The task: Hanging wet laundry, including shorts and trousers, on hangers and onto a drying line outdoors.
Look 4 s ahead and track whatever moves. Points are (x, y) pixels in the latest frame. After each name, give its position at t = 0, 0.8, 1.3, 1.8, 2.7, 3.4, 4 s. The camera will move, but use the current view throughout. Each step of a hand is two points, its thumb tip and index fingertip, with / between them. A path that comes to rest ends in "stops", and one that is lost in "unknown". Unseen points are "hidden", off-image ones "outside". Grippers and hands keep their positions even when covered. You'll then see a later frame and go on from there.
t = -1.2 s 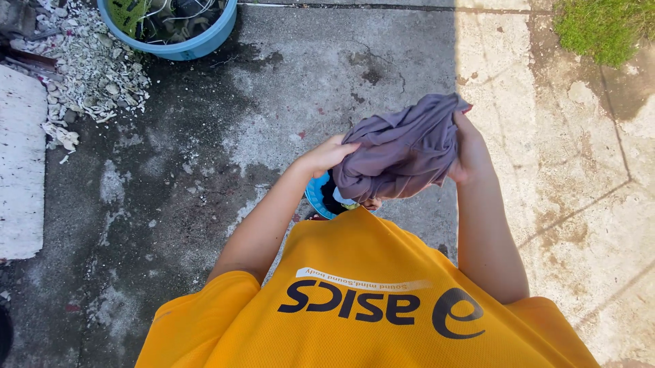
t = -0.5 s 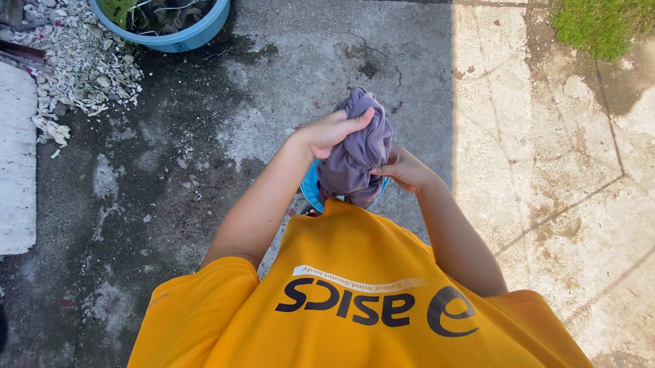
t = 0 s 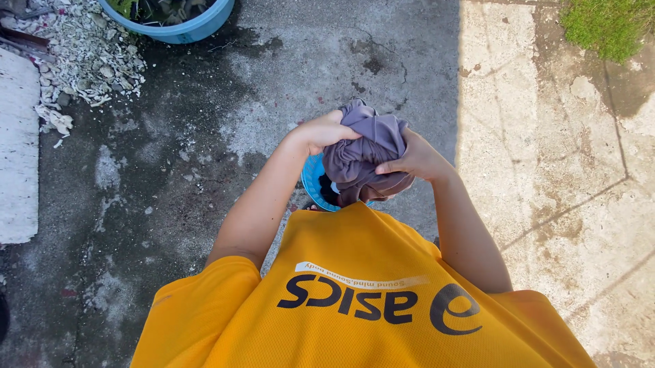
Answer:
purple polo shirt with red trim: (365, 153) (367, 148) (374, 152) (358, 147) (346, 122) (357, 138) (354, 161)
left hand: (360, 139)/(357, 126) (358, 118)/(372, 123) (355, 129)/(371, 130) (365, 126)/(378, 134) (372, 149)/(372, 138) (341, 146)/(339, 116) (334, 156)/(320, 156)
right hand: (385, 152)/(387, 128) (392, 161)/(390, 141) (397, 163)/(387, 133) (402, 137)/(393, 128) (362, 174)/(359, 165) (394, 165)/(411, 150) (414, 142)/(434, 141)

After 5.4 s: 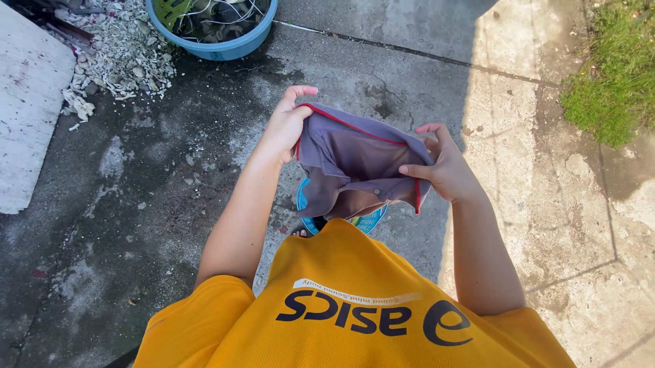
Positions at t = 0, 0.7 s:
purple polo shirt with red trim: (360, 164) (325, 142)
left hand: (313, 111)/(321, 102) (345, 119)/(341, 64)
right hand: (406, 161)/(418, 133) (395, 79)/(384, 83)

